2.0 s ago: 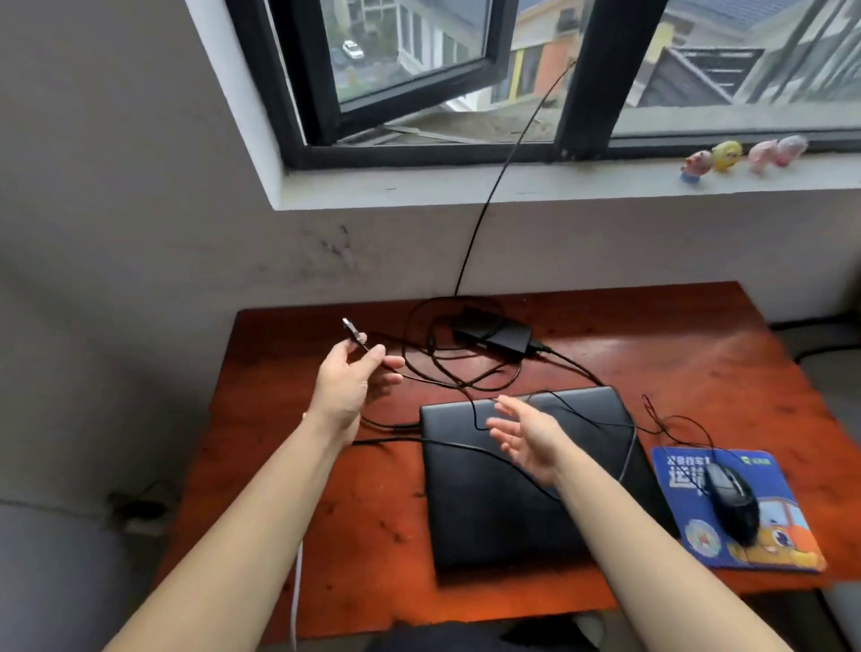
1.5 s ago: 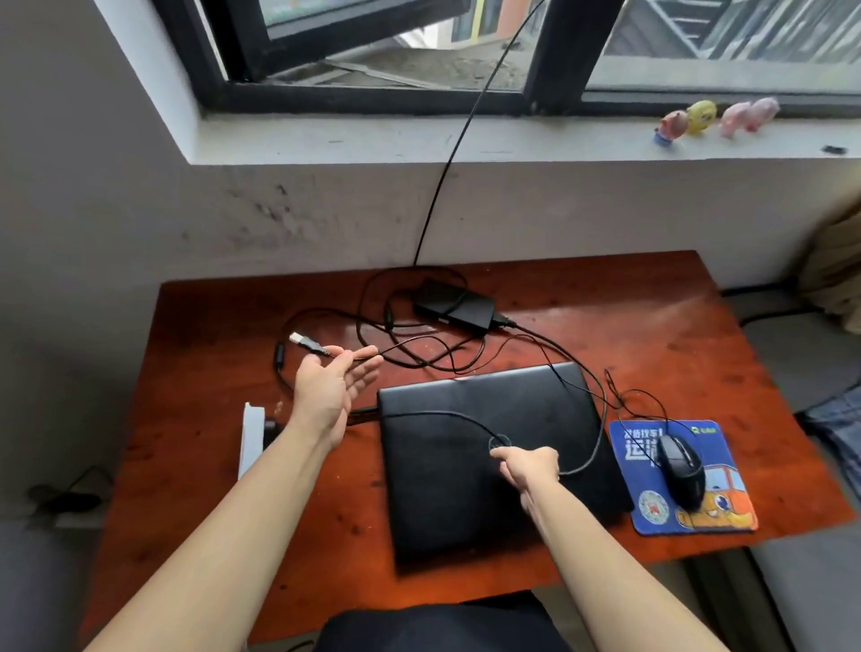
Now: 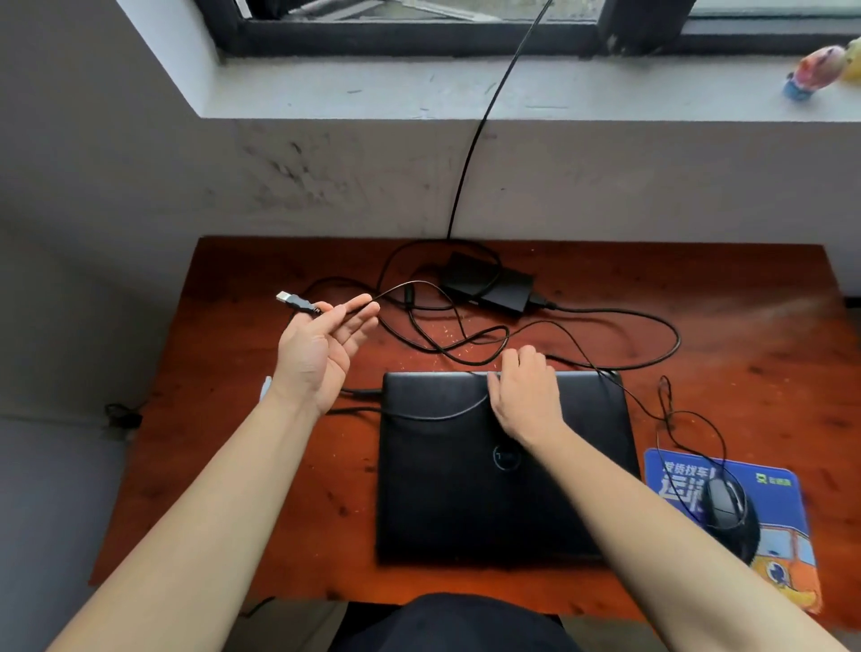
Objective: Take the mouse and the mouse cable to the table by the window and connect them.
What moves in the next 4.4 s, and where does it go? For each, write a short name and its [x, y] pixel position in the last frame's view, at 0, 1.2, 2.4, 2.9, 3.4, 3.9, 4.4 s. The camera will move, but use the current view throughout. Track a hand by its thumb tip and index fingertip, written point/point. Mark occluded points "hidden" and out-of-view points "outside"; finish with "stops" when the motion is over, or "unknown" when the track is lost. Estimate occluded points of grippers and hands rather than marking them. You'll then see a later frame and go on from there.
thin black USB mouse cable: [424, 282] [339, 389] [291, 321] [423, 380] [387, 485] [370, 532] [369, 518]
thick black power cord: [572, 364] [537, 330] stops
left hand: [345, 310]/[333, 312] [298, 395]/[284, 391] [307, 416]/[318, 423] [330, 428]/[335, 423] [314, 447]/[337, 409] [363, 424]/[353, 406] [349, 418]/[358, 409]
right hand: [493, 373]/[506, 370] [405, 408]/[416, 379] [318, 282]/[315, 282] [417, 408]/[428, 380] stops

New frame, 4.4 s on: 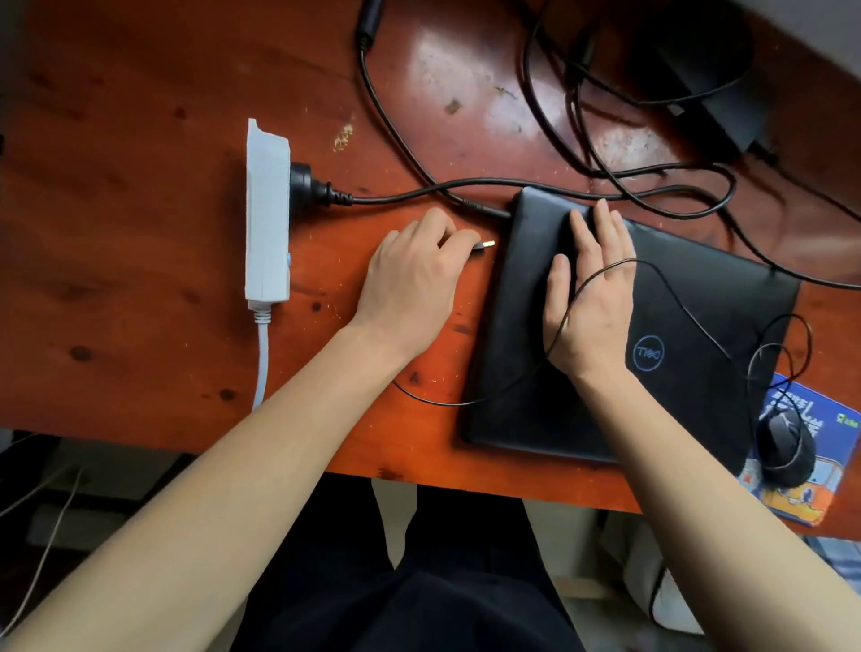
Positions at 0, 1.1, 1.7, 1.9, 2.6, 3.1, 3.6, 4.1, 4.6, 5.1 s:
thin black USB mouse cable: [471, 402] [455, 389] [462, 372] [467, 366] [459, 426] [456, 410] [462, 397] [460, 399] [460, 418] [454, 417]
left hand: [457, 248]/[467, 236] [448, 274]/[465, 278] [457, 262]/[482, 245] [461, 251]/[478, 228] [457, 311]/[465, 292] [460, 301]/[470, 289] [456, 276]/[466, 256] [462, 284]/[473, 268] [462, 291]/[464, 275] [433, 264]/[433, 248]
right hand: [565, 254]/[584, 214] [566, 259]/[582, 217] [565, 257]/[581, 218] [564, 258]/[581, 217] [564, 258]/[580, 217] [565, 259]/[580, 218] [565, 258]/[580, 219] [564, 259]/[580, 219] [563, 260]/[579, 220] [526, 269]/[581, 226]

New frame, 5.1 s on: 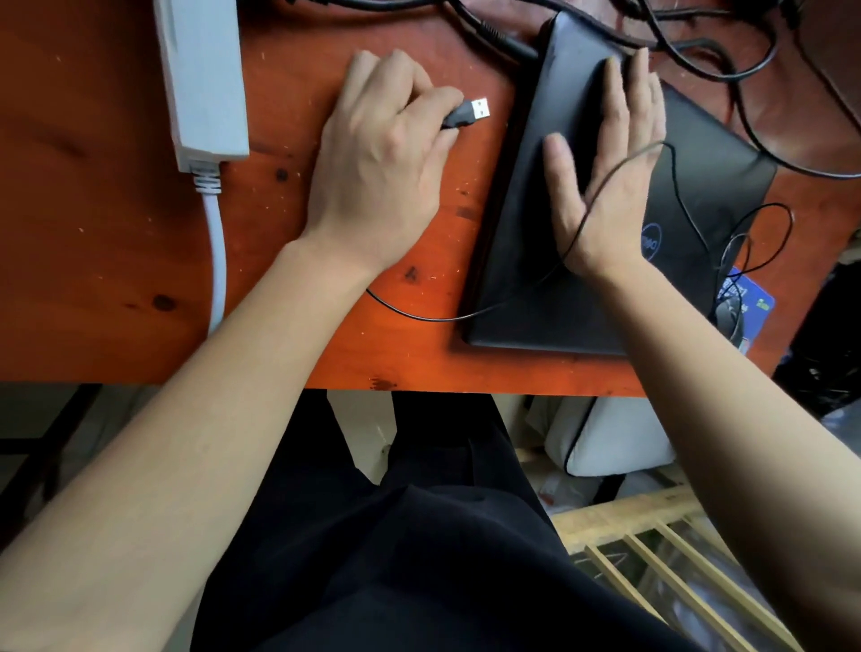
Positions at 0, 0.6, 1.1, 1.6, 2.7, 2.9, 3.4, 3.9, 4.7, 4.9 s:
thin black USB mouse cable: [464, 317] [450, 341] [469, 344] [468, 337] [469, 342] [473, 339] [477, 345] [479, 355] [465, 275] [578, 70]
left hand: [445, 117]/[440, 95] [462, 173]/[468, 156] [470, 131]/[486, 118] [459, 141]/[479, 131] [467, 155]/[479, 148] [475, 155]/[487, 146] [478, 190]/[481, 167] [436, 157]/[426, 125] [414, 72]/[381, 27] [429, 31]/outside
right hand: [546, 136]/[611, 81] [468, 240]/[582, 112] [467, 234]/[582, 115] [471, 233]/[582, 118] [460, 237]/[578, 115] [459, 239]/[580, 114] [463, 264]/[570, 111] [473, 272]/[572, 110] [621, 65]/[612, 88] outside

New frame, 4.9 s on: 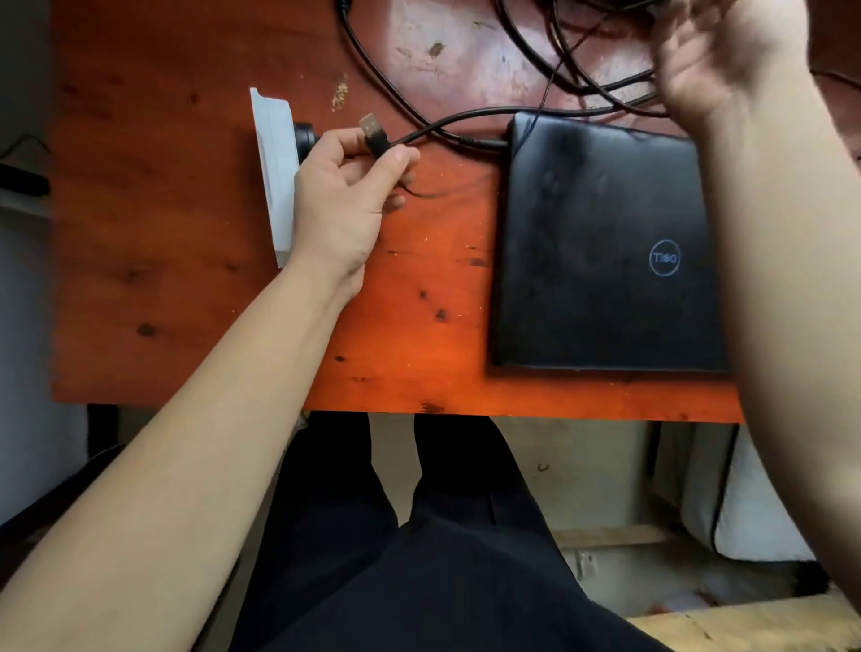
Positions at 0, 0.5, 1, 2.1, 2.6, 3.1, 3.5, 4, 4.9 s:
thin black USB mouse cable: [518, 148] [486, 101] [424, 128] hidden hidden [425, 196] [429, 156] [516, 102] [581, 90]
left hand: [406, 157]/[390, 144] [454, 171]/[450, 165] [448, 225]/[447, 199] unknown
right hand: outside [614, 96]/[602, 98] [559, 197]/[570, 162] unknown

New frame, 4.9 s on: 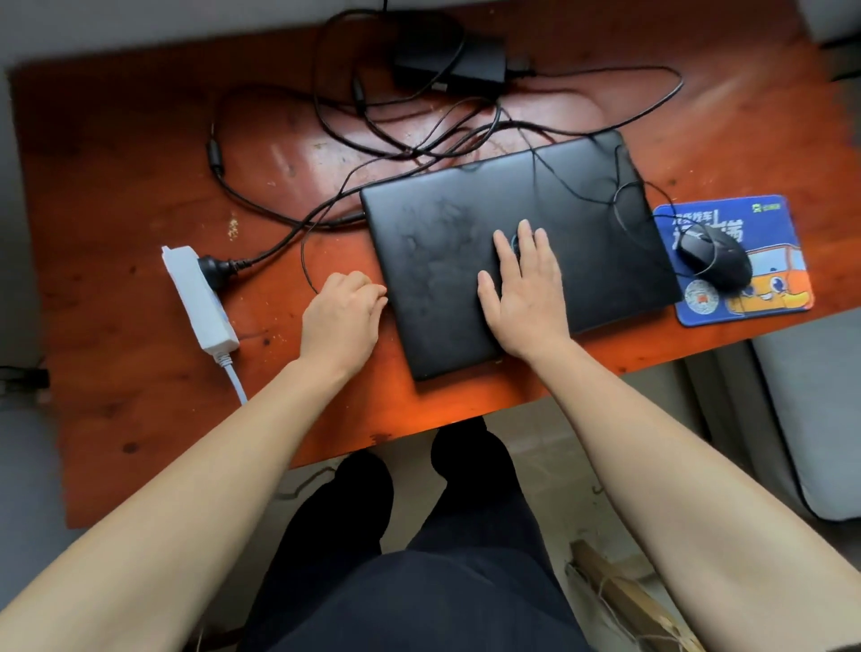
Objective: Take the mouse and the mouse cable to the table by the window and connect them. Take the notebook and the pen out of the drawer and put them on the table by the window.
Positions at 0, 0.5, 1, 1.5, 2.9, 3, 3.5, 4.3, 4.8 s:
left hand: [380, 296]/[378, 293] [334, 140]/[272, 90] unknown
right hand: [486, 275]/[506, 234] [532, 155]/[561, 88] [137, 445]/[64, 275] unknown

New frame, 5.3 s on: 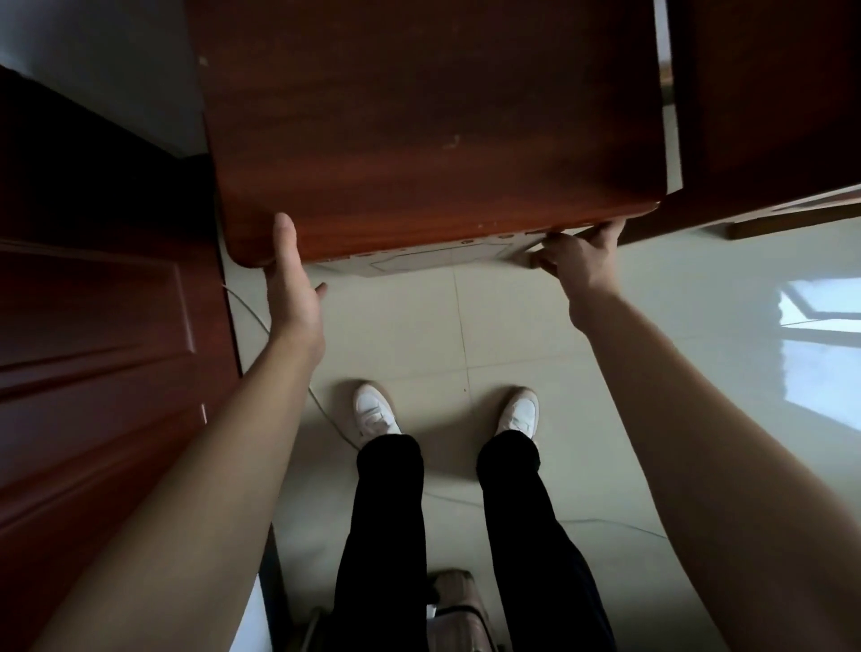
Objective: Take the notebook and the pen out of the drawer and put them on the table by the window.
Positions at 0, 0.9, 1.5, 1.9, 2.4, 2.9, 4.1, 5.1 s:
wooden drawer: [437, 253] [450, 314] [450, 312] [448, 314] [452, 307] stops
dark gray notebook with metal clasp: hidden [443, 269] [443, 269] [443, 269] [443, 269] [439, 274] [561, 168] [538, 158]
black pen: hidden [478, 357] [478, 357] [478, 357] [478, 357] [478, 357] [478, 357] [479, 328]
left hand: [285, 216]/[283, 225] [369, 377]/[362, 374] [362, 375]/[358, 367] [362, 373]/[357, 366] [379, 359]/[379, 348] [361, 360]/[358, 358] [408, 334]/[388, 307] [438, 322]/[428, 315]
right hand: [549, 248]/[583, 209] [551, 356]/[568, 358] [551, 350]/[565, 354] [555, 350]/[576, 356] [556, 348]/[596, 335] [469, 261]/[523, 265] [648, 216]/[609, 224] [512, 352]/[505, 366]

